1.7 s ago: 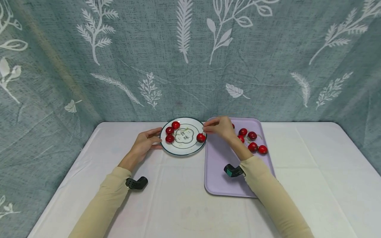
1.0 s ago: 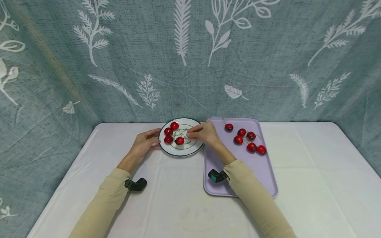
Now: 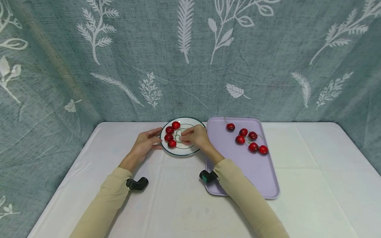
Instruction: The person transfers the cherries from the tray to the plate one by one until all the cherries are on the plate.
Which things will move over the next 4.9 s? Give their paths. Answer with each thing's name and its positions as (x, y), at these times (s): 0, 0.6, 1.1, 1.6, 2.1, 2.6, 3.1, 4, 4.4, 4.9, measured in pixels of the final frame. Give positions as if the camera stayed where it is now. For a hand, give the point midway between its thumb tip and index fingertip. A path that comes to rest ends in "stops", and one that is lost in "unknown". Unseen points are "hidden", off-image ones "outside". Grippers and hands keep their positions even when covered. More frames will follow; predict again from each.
red cherry: (230, 127) (230, 127) (230, 127) (230, 127) (230, 127) (230, 127) (230, 126) (218, 127) (216, 125) (203, 134)
right hand: (173, 136) (174, 136) (181, 130) (198, 125) (212, 115) (217, 116) (217, 119) (212, 115) (209, 113) (199, 121)

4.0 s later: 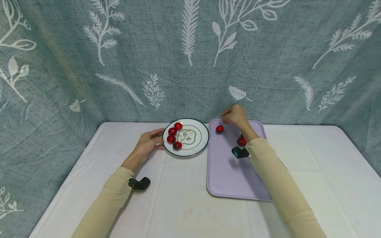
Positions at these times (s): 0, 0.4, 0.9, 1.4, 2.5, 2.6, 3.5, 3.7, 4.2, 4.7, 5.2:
red cherry: (220, 129) (218, 127) (205, 136) (195, 143) (183, 148) stops
right hand: (214, 117) (212, 115) (201, 122) (192, 130) (182, 137) (182, 137) (191, 128) (195, 126) (210, 122) (229, 120) (237, 125)

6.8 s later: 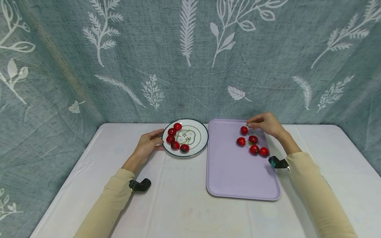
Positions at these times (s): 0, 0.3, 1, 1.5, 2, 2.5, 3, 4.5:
red cherry: (244, 130) (244, 130) (230, 126) (213, 131) (200, 139) (198, 144) (193, 147) (193, 146)
right hand: (239, 123) (237, 122) (225, 112) (210, 119) (193, 127) (186, 133) (184, 136) (198, 123)

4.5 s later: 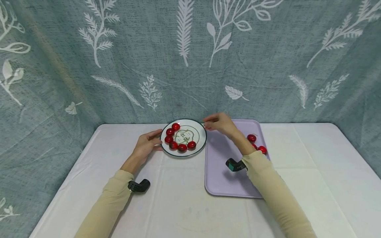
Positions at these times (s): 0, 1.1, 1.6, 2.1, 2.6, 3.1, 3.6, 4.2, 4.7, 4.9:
dark red cherry: (251, 138) (251, 138) (251, 138) (250, 139) (247, 138) (247, 131) (239, 125) (221, 109) (202, 114) (199, 113)
right hand: (196, 122) (241, 126) (243, 133) (241, 135) (242, 135) (244, 128) (237, 122) (221, 113) (202, 118) (197, 118)

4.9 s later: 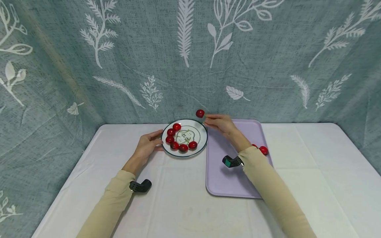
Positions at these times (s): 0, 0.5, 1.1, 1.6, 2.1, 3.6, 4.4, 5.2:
dark red cherry: (200, 113) (188, 117) (185, 119) (184, 122) stops
red cherry: (240, 141) (240, 141) (240, 141) (240, 141) (240, 141) (240, 141) (239, 140) (240, 133)
right hand: (198, 118) (187, 121) (185, 122) (181, 124) (181, 129) (228, 126) (235, 138) (236, 133)

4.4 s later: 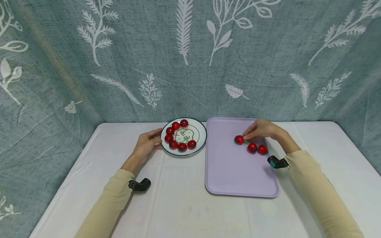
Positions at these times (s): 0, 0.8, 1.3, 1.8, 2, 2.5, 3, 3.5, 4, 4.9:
red cherry: (239, 139) (239, 132) (229, 121) (220, 115) (217, 116) (206, 116) (195, 119) (193, 121) stops
right hand: (234, 137) (235, 132) (225, 122) (217, 116) (213, 117) (203, 118) (192, 121) (189, 123) (185, 128) (195, 131)

